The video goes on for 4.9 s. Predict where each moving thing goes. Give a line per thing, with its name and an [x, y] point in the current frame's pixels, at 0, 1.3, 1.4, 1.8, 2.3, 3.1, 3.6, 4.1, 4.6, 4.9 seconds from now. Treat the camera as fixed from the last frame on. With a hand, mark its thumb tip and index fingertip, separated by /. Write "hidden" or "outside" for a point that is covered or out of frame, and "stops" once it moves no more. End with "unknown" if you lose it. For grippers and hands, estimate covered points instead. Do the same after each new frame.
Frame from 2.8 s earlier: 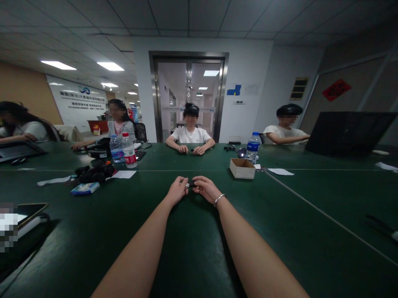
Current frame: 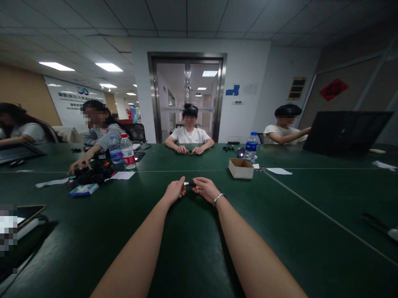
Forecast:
left hand: [185, 177]/[186, 186] [188, 180]/[187, 185] [186, 179]/[187, 187] [189, 181]/[187, 185] [189, 181]/[187, 184] [190, 185]/[188, 184] [188, 180]/[188, 186] stops

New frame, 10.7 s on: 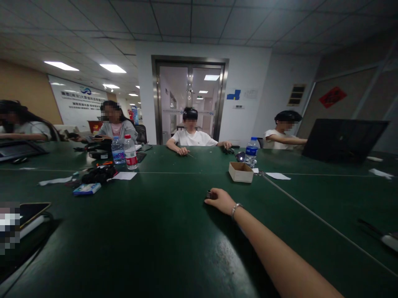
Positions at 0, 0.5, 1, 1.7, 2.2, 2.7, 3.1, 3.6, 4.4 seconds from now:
small black gadget with a silver metal tip: [211, 195] [206, 190] [204, 190] [195, 189] stops
right hand: [206, 202]/[209, 199] [202, 194]/[203, 191] [200, 194]/[200, 190] [198, 189]/[196, 185] [197, 192]/[197, 185] [197, 188]/[197, 185] stops

